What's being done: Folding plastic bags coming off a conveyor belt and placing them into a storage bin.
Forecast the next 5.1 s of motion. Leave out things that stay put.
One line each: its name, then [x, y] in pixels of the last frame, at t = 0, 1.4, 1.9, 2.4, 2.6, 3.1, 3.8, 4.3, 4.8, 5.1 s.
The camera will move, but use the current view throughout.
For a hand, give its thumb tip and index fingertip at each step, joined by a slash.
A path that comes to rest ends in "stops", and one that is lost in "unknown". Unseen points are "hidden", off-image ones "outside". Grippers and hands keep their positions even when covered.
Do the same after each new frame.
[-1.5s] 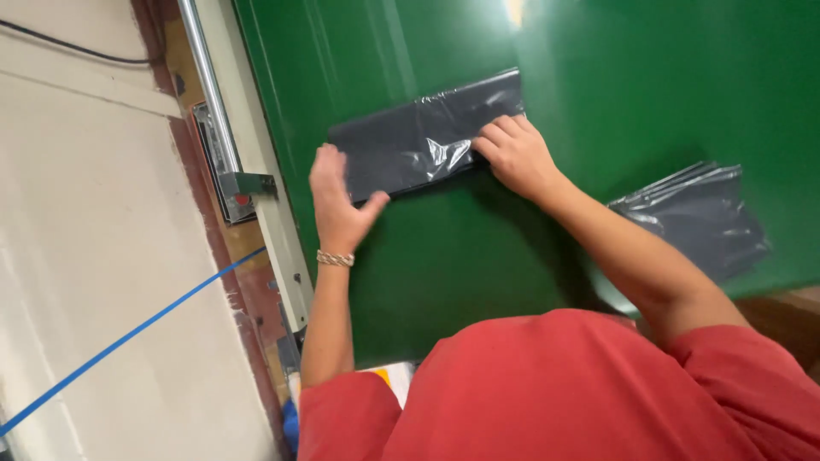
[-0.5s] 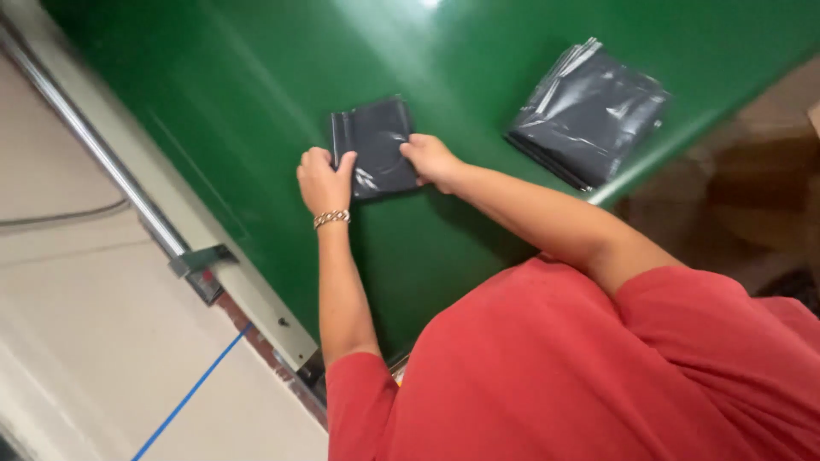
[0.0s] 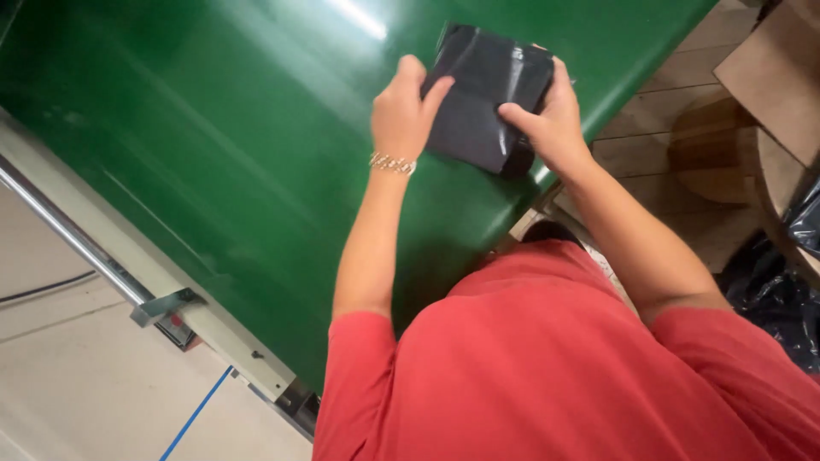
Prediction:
black plastic bag: [484, 97] outside outside outside outside outside hidden hidden hidden hidden
black plastic bag: [515, 156] outside outside outside hidden hidden hidden hidden hidden hidden
left hand: [448, 81]/[418, 88] outside outside outside outside outside outside [592, 174]/[596, 108] [563, 164]/[581, 109] [579, 117]/[571, 113]
right hand: [500, 107]/[526, 55] outside outside outside outside outside outside [676, 4]/outside outside outside

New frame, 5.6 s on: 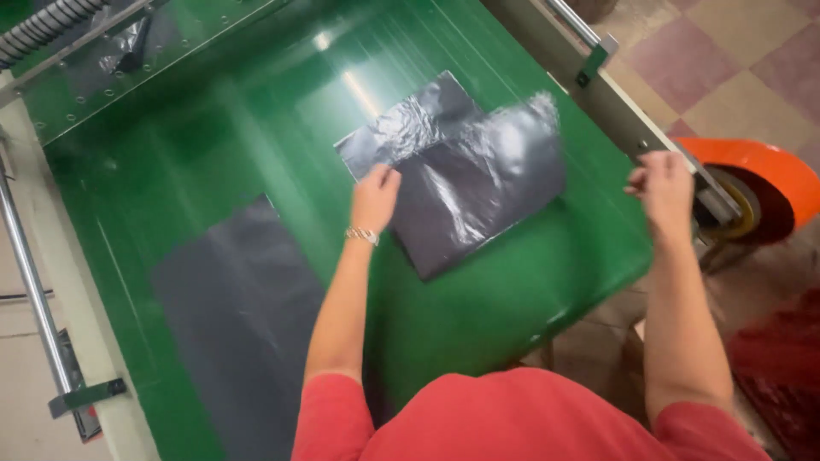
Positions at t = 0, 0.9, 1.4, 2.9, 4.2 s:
black plastic bag: [461, 173] [421, 138] [446, 166] [480, 202] [467, 201]
black plastic bag: [243, 333] [243, 333] [243, 333] [243, 333] [292, 322]
left hand: [396, 176]/[397, 182] [449, 155]/[437, 146] [349, 179]/[391, 172] [426, 194]/[450, 217] outside
right hand: [650, 155]/[642, 161] [448, 98]/[464, 78] [500, 135]/[497, 129] [489, 237]/[497, 255] [360, 425]/[345, 409]

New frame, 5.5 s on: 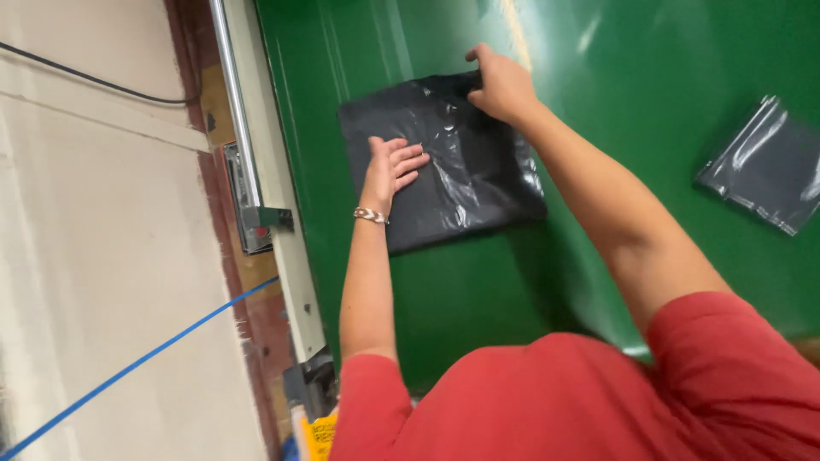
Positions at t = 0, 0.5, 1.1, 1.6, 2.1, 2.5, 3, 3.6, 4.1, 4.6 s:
black plastic bag: [765, 166] [765, 166] [765, 166] [765, 166] [765, 166] [747, 181] [727, 199] outside outside outside
black plastic bag: [442, 160] [440, 191] [483, 224] [483, 197] [651, 208] [741, 152] [730, 156] outside outside outside
left hand: [376, 140]/[410, 141] [374, 212]/[346, 195] [466, 270]/[461, 268] [457, 197]/[441, 197] [648, 214]/[626, 196] [748, 135]/[720, 133] [739, 135]/[721, 112] outside outside outside
right hand: [478, 96]/[473, 64] [516, 206]/[512, 206] [470, 290]/[458, 278] [501, 216]/[497, 216] [707, 226]/[718, 208] [805, 167]/outside [800, 174]/outside outside outside outside

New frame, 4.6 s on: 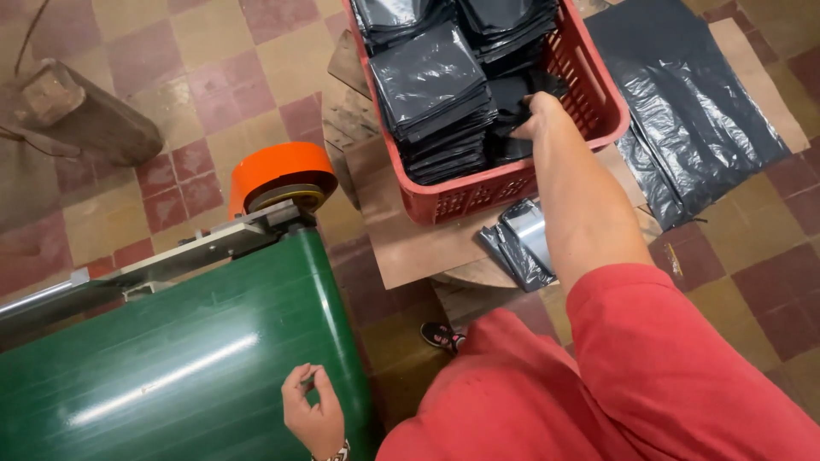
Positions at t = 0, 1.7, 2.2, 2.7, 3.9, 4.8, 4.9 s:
black plastic bag: hidden outside outside outside outside outside [207, 460]
left hand: [317, 372]/[307, 366] outside outside outside outside [271, 401]/[223, 414] [301, 388]/[249, 395]

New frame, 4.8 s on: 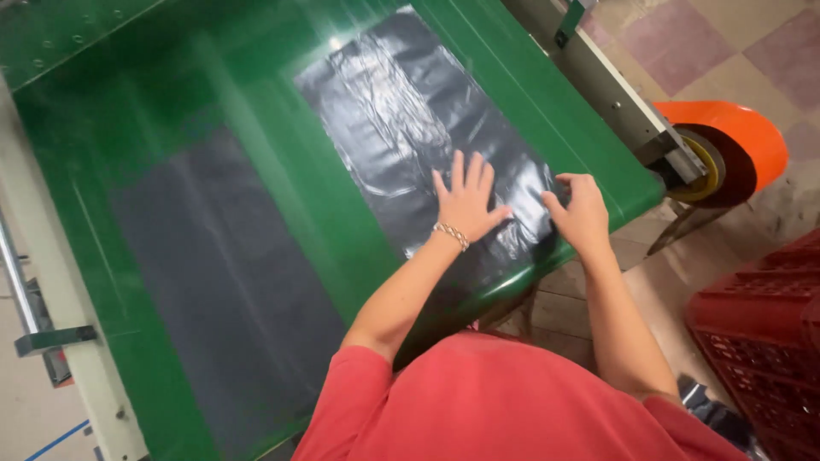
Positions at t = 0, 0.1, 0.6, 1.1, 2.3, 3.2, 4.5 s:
black plastic bag: [423, 147] [432, 166] [442, 174] [438, 177] [449, 175] [421, 168] [436, 195]
left hand: [509, 212]/[488, 171] [523, 236]/[504, 188] [518, 270]/[505, 214] [462, 301]/[460, 272] [449, 283]/[456, 273] [358, 158]/[347, 161] [358, 209]/[353, 206]
right hand: [543, 197]/[558, 180] [539, 208]/[567, 185] [539, 208]/[569, 188] [543, 184]/[543, 156] [552, 202]/[554, 165] [468, 127]/[484, 129] [499, 189]/[491, 188]

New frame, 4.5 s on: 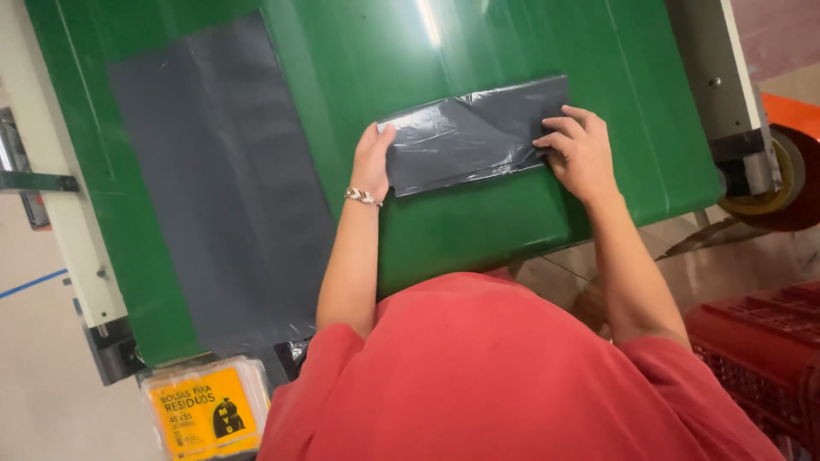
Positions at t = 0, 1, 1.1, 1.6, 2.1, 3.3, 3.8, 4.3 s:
black plastic bag: [477, 134] [485, 144] [499, 159] [511, 155] [498, 152] stops
black plastic bag: [224, 186] [224, 186] [224, 186] [224, 186] [236, 208] [254, 120] [254, 122] [250, 152]
left hand: [384, 126]/[378, 121] [454, 213]/[449, 209] [478, 212]/[470, 205] [475, 147]/[457, 144] [320, 321]/[308, 295] [110, 72]/[105, 77] [148, 93]/[151, 95] [111, 149]/[148, 144]
right hand: [550, 147]/[542, 144] [462, 216]/[454, 184] [476, 222]/[462, 201] [533, 178]/[533, 175] [370, 312]/[327, 294] [230, 29]/[240, 19] [245, 49]/[252, 21] [261, 149]/[242, 143]

